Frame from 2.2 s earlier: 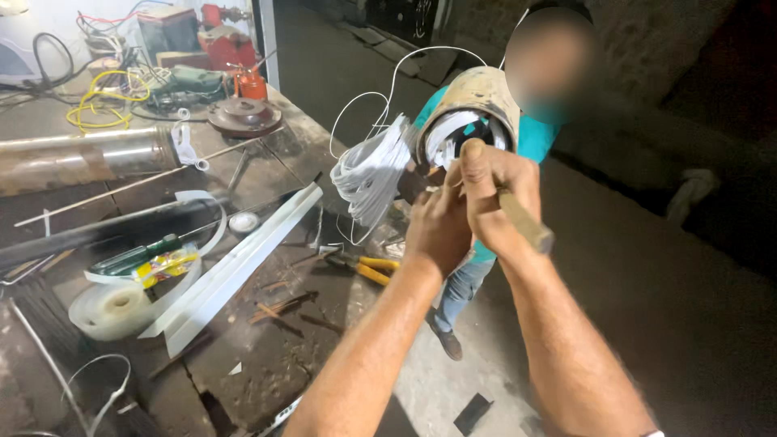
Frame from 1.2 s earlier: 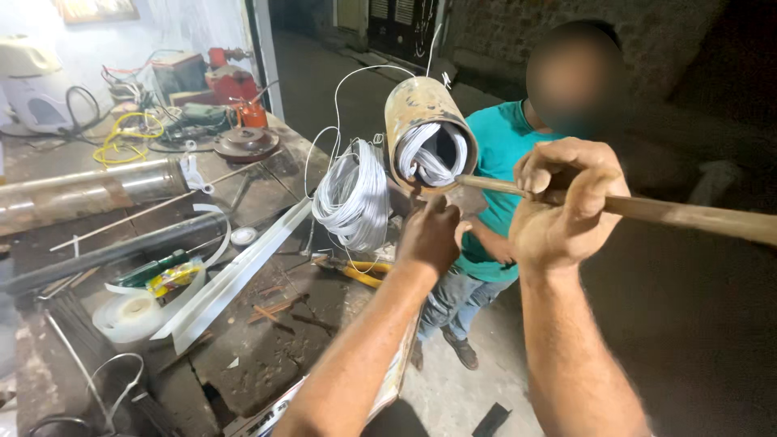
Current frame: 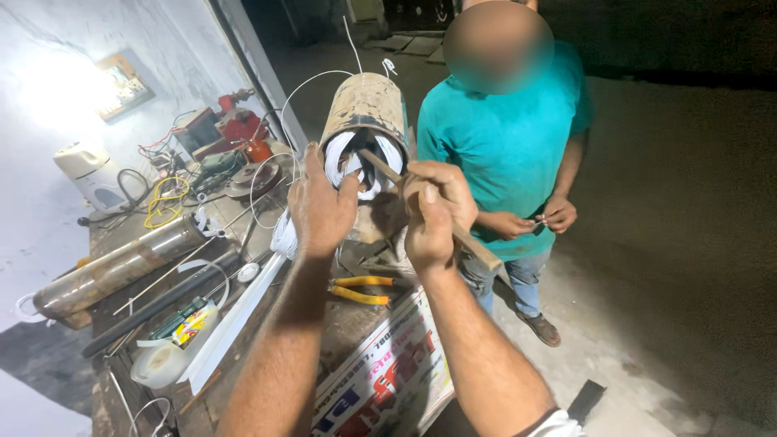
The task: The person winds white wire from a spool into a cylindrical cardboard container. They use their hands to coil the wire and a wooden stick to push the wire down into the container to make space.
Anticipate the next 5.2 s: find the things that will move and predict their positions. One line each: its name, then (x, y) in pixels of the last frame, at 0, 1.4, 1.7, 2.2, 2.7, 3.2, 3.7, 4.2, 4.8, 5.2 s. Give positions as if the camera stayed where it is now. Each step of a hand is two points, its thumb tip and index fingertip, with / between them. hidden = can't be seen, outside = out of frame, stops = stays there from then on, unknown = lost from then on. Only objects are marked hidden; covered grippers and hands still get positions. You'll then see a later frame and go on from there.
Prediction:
wooden stick: (431, 210) (430, 190) (436, 204) (460, 235) (430, 200) (440, 214) (447, 221) (441, 228) (431, 208) (441, 222)
left hand: (352, 176)/(308, 144) (351, 173)/(307, 139) (355, 180)/(311, 136) (348, 181)/(304, 141) (348, 170)/(309, 137) (370, 195)/(322, 121) (365, 184)/(321, 126) (347, 170)/(314, 130) (347, 166)/(318, 128) (348, 166)/(318, 143)
right hand: (432, 190)/(419, 169) (427, 160)/(403, 150) (439, 174)/(413, 167) (478, 219)/(447, 198) (428, 165)/(402, 163) (454, 189)/(423, 179) (474, 204)/(442, 191) (465, 211)/(437, 201) (437, 187)/(424, 173) (462, 214)/(440, 200)

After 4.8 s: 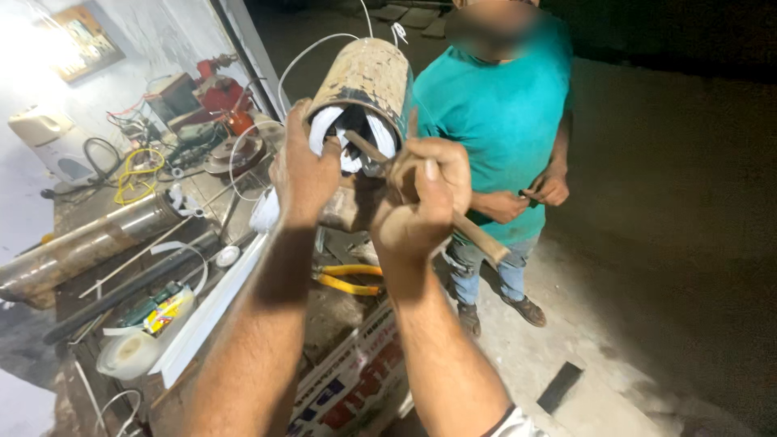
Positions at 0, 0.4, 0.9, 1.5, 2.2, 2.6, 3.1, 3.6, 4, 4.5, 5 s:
wooden stick: (425, 194) (437, 210) (427, 209) (418, 200) (404, 198) (431, 218) (412, 204) (409, 211) (408, 212) (376, 187) (397, 209)
left hand: (333, 144)/(299, 100) (333, 144)/(301, 116) (332, 145)/(292, 118) (330, 142)/(299, 119) (331, 147)/(300, 126) (325, 149)/(297, 121) (325, 145)/(296, 122) stops
right hand: (433, 169)/(418, 153) (460, 201)/(436, 184) (446, 192)/(421, 183) (420, 170)/(400, 160) (403, 172)/(389, 159) (449, 201)/(427, 185) (430, 185)/(414, 175) (431, 193)/(412, 177) (419, 192)/(402, 177) (363, 158)/(353, 148) (413, 192)/(395, 182)

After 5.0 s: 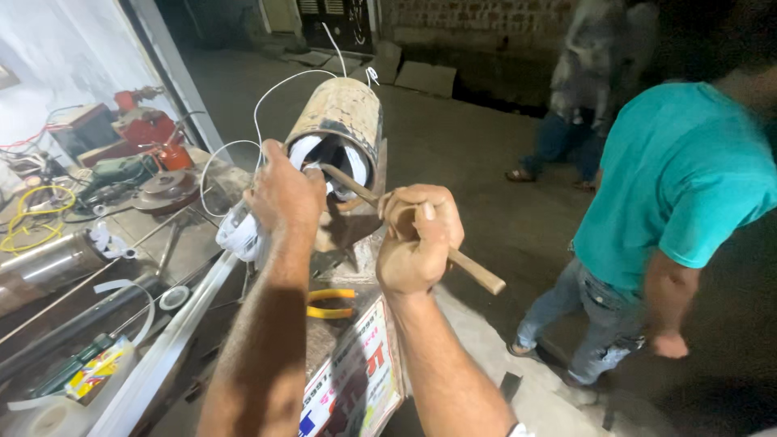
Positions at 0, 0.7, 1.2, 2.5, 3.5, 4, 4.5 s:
wooden stick: (413, 227) (491, 273) (502, 270) (392, 193) (393, 175) (390, 184) (388, 181)
left hand: (314, 174)/(278, 154) (291, 198)/(265, 165) (331, 229)/(303, 195) (383, 253)/(370, 232) stops
right hand: (428, 212)/(408, 204) (535, 262)/(489, 254) (547, 254)/(497, 245) (344, 182)/(347, 199) (373, 154)/(356, 162) (371, 160)/(354, 166) (350, 165)/(341, 172)

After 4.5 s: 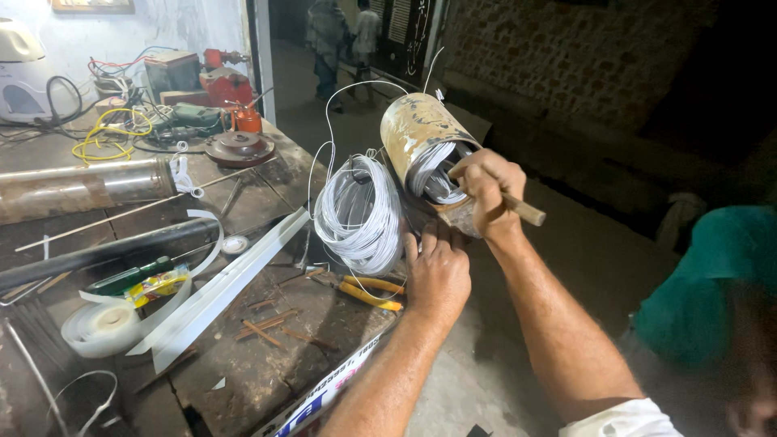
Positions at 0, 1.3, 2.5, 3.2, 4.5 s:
wooden stick: (500, 194) (463, 216) (588, 278) (570, 233) (530, 212)
left hand: (457, 256)/(450, 234) (459, 254)/(456, 233) (463, 257)/(457, 250) (465, 247)/(459, 215) (468, 224)/(460, 208)
right hand: (477, 172)/(459, 176) (430, 200)/(429, 206) (594, 267)/(554, 263) (569, 221)/(532, 220) (514, 196)/(490, 203)

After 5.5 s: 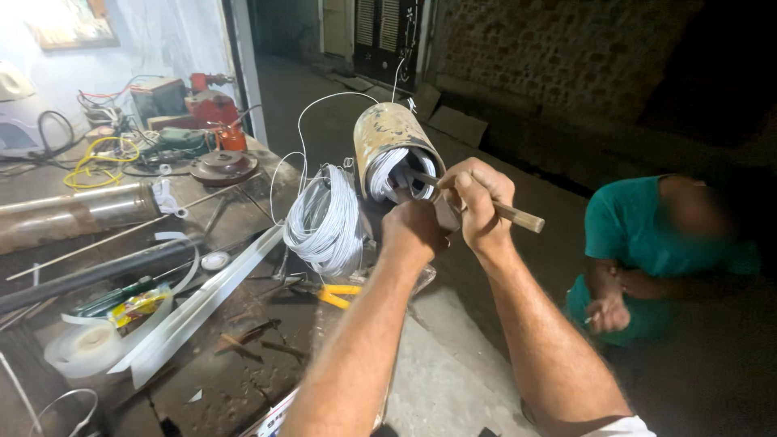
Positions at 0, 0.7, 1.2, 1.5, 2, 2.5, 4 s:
wooden stick: (474, 198) (443, 182) (450, 190) (448, 202) (460, 207) (423, 189) (488, 180)
left hand: (441, 241)/(425, 217) (442, 237)/(427, 197) (435, 242)/(424, 207) (438, 238)/(425, 213) (452, 249)/(424, 214) (443, 243)/(434, 225) (391, 208)/(388, 195)
right hand: (463, 179)/(445, 188) (420, 162)/(408, 172) (421, 171)/(413, 186) (424, 180)/(415, 197) (464, 178)/(449, 189) (430, 188)/(419, 202) (484, 148)/(457, 167)

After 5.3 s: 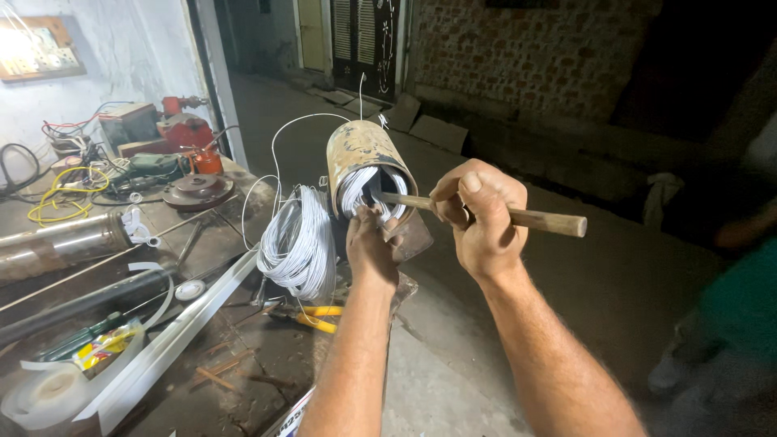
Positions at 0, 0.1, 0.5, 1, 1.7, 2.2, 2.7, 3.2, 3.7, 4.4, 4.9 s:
wooden stick: (480, 212) (479, 213) (433, 191) (426, 182) (419, 190) (414, 206) (451, 240) (402, 238) (407, 202) (414, 225) (402, 188)
left hand: (361, 208)/(376, 207) (366, 207)/(377, 204) (372, 205)/(378, 205) (398, 254)/(376, 222) (410, 258)/(401, 240) (404, 233)/(400, 225) (404, 228)/(401, 229) (410, 227)/(409, 222) (411, 228)/(403, 214) (401, 222)/(397, 216) (409, 239)/(409, 235)
right hand: (472, 184)/(440, 199) (469, 187)/(439, 201) (412, 165)/(396, 181) (395, 158)/(386, 182) (390, 167)/(379, 189) (378, 182)/(375, 207) (430, 218)/(406, 222) (369, 210)/(360, 221) (375, 173)/(370, 189) (393, 200)/(386, 213) (366, 159)/(364, 180)

